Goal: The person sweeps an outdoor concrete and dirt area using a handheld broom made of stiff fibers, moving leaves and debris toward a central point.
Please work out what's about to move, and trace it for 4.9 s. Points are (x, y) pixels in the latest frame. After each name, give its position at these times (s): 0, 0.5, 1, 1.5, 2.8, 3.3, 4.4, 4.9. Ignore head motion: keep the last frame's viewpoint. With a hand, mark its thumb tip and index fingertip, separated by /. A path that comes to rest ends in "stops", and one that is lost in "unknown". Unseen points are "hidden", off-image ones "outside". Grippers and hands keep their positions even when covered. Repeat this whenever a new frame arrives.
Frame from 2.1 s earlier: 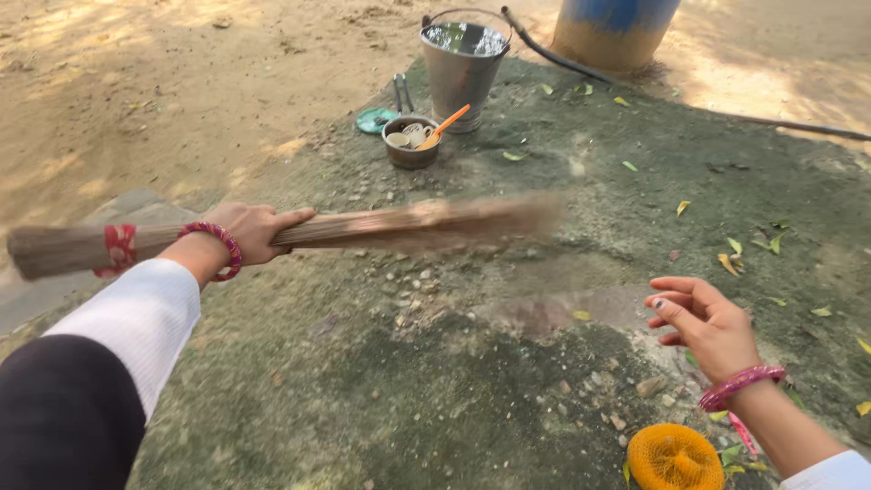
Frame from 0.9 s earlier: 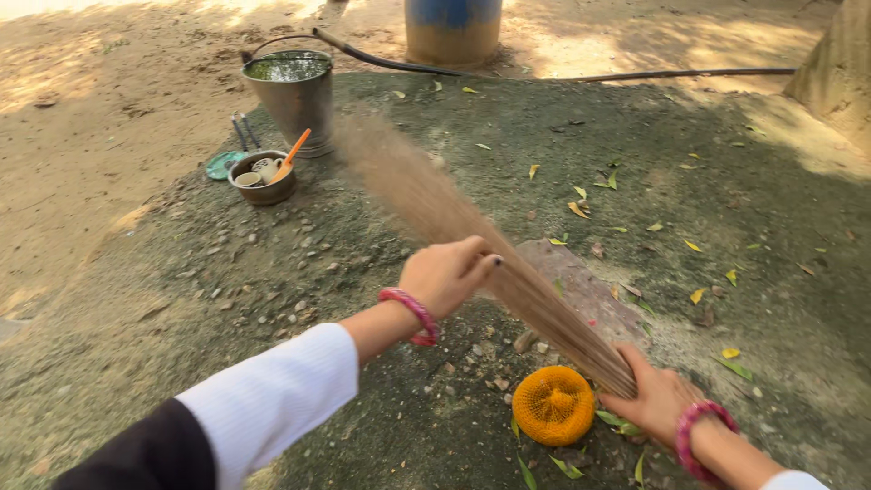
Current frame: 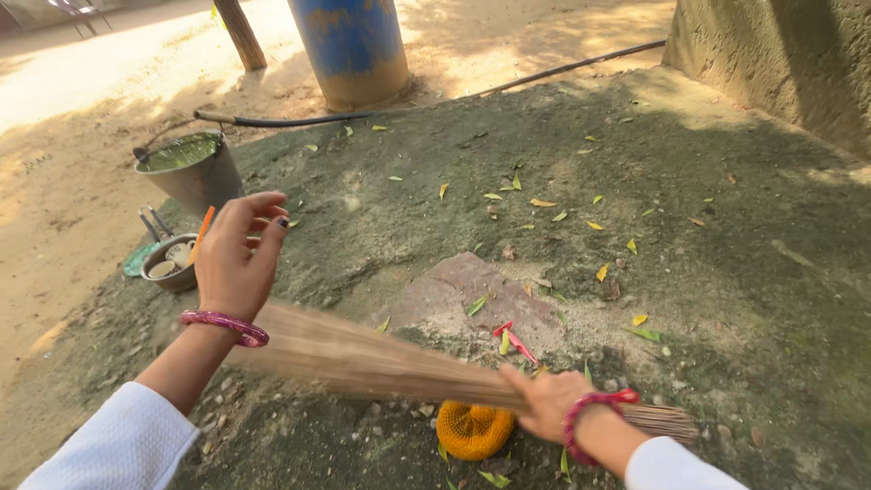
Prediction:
stiff fiber hand broom: (435, 377) (560, 300) (518, 319) (706, 299) (690, 323) (552, 283) (394, 259) (323, 403)
orange mesh scrubber: (475, 426) (475, 426) (475, 426) (475, 426) (648, 197) (663, 172) stops
small pink-red plastic wrapper: (514, 340) (514, 340) (514, 340) (514, 340) hidden (695, 211) (716, 205) (716, 205)
left hand: (278, 220)/(278, 199) (339, 209)/(337, 188) (470, 248)/(470, 234) (375, 213)/(381, 206) (492, 264)/(503, 255) (568, 328)/(552, 312) (323, 332)/(326, 302) (215, 408)/(253, 370)
right hand: (524, 420)/(505, 366) (552, 329)/(574, 314) (604, 373)/(597, 320) (826, 361)/(799, 299) (717, 405)/(750, 385) (591, 345)/(585, 335) (517, 294)/(506, 273) (516, 298)/(505, 279)

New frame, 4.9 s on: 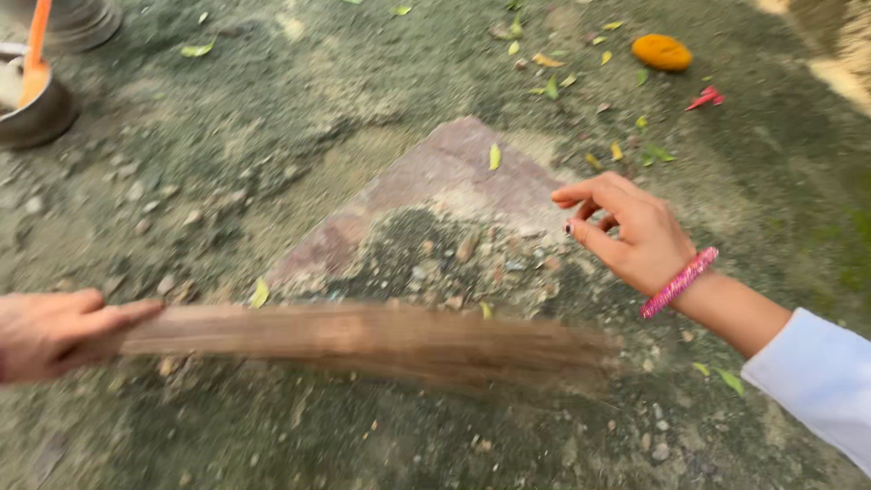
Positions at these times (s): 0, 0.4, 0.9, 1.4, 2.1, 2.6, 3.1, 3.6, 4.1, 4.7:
stiff fiber hand broom: (265, 333) (264, 295) (237, 167) (464, 347) (522, 303) (421, 142) (585, 283) (556, 122) (606, 223) (716, 218)
orange mesh scrubber: (661, 53) (661, 53) (661, 53) (661, 53) (661, 53) (661, 53) (661, 53) (661, 53) (661, 53) outside
left hand: (107, 357)/(157, 302) (95, 364)/(142, 294) (140, 286)/(131, 219) (355, 335)/(393, 299) (444, 334)/(471, 280) (385, 216)/(373, 164) (513, 307)/(524, 276) (531, 176)/(517, 128) (557, 245)/(560, 213) (626, 219)/(653, 193)
right hand: (573, 225)/(559, 201) (497, 230)/(481, 204) (489, 215)/(477, 189) (537, 142)/(531, 115) (733, 113)/(736, 87) (766, 53)/(768, 31) (744, 116)/(740, 98) (791, 87)/(789, 69) (766, 161)/(760, 145) (788, 153)/(784, 136)

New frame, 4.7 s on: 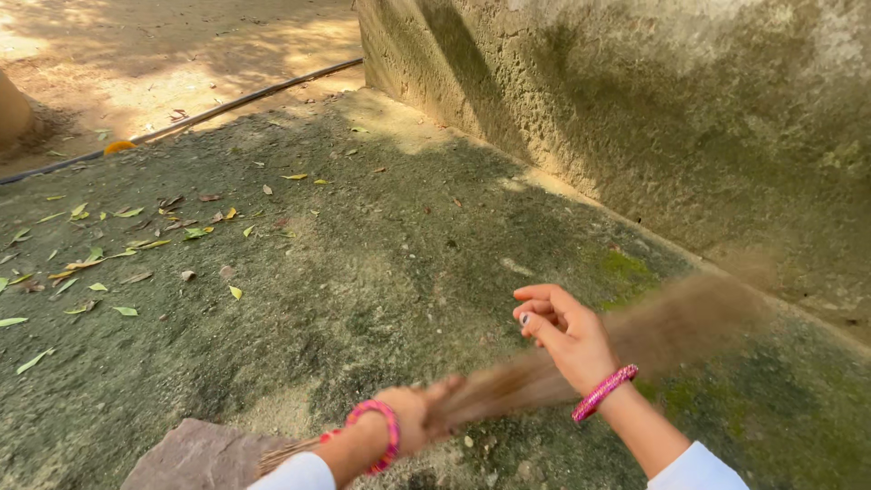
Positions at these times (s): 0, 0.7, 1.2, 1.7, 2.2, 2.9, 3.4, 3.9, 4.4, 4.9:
stiff fiber hand broom: (517, 381) (257, 283) (498, 313) (389, 282) (320, 235) (555, 257) (385, 245) (493, 233) (351, 215) (390, 323)
orange mesh scrubber: (118, 147) hidden hidden hidden hidden hidden (142, 145) stops
left hand: (429, 428)/(450, 373) (267, 311)/(240, 289) (452, 363)/(456, 314) (382, 305)/(362, 318) (303, 242)/(284, 260) (285, 208)/(278, 213) (327, 197)/(306, 193) (307, 220)/(289, 226) (188, 262)/(163, 261) (86, 198)/(58, 182)
right hand: (530, 318)/(520, 298) (484, 257)/(479, 241) (405, 223)/(401, 212) (421, 226)/(413, 218) (343, 305)/(347, 282) (550, 306)/(566, 292) (442, 290)/(439, 262) (478, 272)/(483, 274) (369, 254)/(375, 235) (441, 288)/(419, 276)

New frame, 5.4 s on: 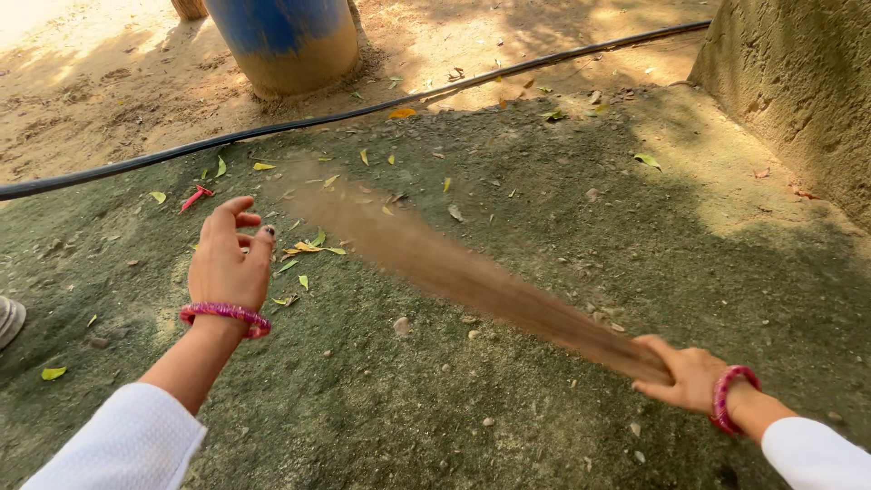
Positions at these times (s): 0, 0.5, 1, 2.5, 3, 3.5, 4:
stiff fiber hand broom: (544, 316) (507, 265) (211, 438) (268, 353) (274, 315) (347, 255) (322, 304)
small pink-red plastic wrapper: (196, 197) (196, 197) (196, 197) (196, 197) (196, 197) (255, 160) (476, 66)
left hand: (265, 231)/(247, 203) (142, 285)/(111, 280) (291, 259)/(273, 247) (381, 237)/(373, 218) (148, 266)/(129, 249) (109, 290)/(85, 272) (97, 228)/(69, 213)
right hand: (644, 386)/(638, 348) (543, 336)/(555, 302) (325, 472)/(332, 422) (362, 345)/(381, 334) (317, 354)/(329, 334) (362, 284)/(377, 287) (398, 341)/(399, 313)

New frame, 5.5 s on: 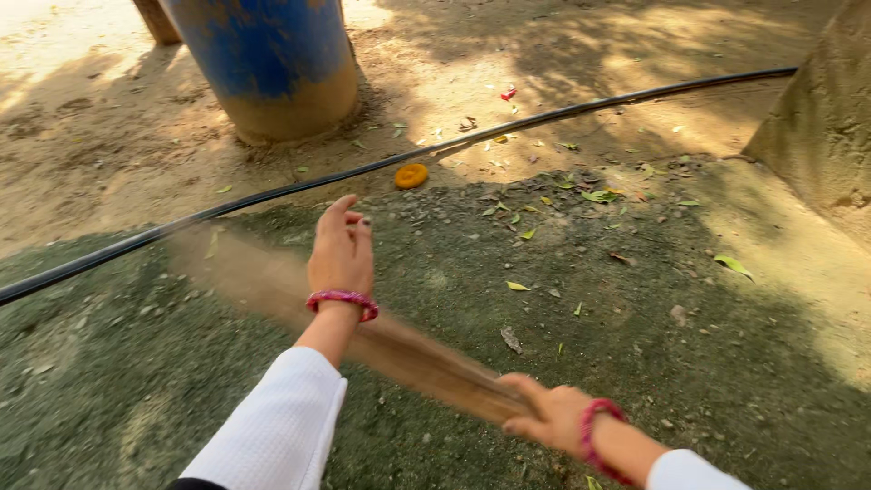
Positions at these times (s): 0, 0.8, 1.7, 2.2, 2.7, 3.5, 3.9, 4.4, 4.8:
stiff fiber hand broom: (435, 370) (537, 298) (690, 295) (540, 283) (518, 468) (396, 423) (399, 302) (367, 282) (459, 314)
left hand: (363, 222)/(353, 200) (401, 252)/(396, 233) (568, 260)/(553, 249) (549, 327)/(526, 306) (394, 465)/(443, 420) (299, 401)/(349, 361) (321, 340)/(351, 296) (340, 313)/(352, 273) (416, 354)/(430, 306)
right hand: (507, 421)/(503, 380) (537, 338)/(562, 319) (705, 356)/(722, 348) (608, 332)/(602, 323) (684, 329)/(678, 305) (661, 358)/(640, 331) (639, 338)/(621, 310) (644, 313)/(626, 282) (616, 261)/(601, 227)

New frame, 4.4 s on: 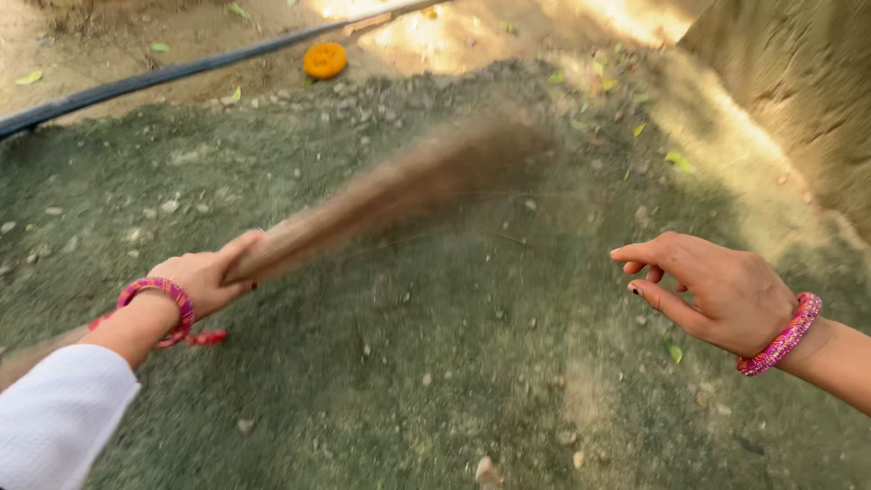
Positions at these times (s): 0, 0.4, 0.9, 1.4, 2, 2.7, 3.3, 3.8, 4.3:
stiff fiber hand broom: (286, 245) (407, 279) (320, 264) (338, 292) (568, 323) (572, 283) (516, 210) (550, 216) (481, 167)
left hand: (255, 289)/(264, 235) (360, 331)/(372, 273) (290, 312)/(300, 255) (300, 347)/(294, 296) (487, 349)/(508, 306) (533, 309)/(526, 279) (502, 257)/(489, 216) (512, 237)/(517, 206) (461, 202)/(454, 167)
right hand: (634, 289)/(615, 253) (615, 235)/(600, 193) (678, 170)/(685, 134) (644, 155)/(645, 122) (674, 195)/(675, 165) (666, 191)/(665, 164) (707, 220)/(708, 195) (661, 221)/(661, 199) (670, 224)/(666, 205)

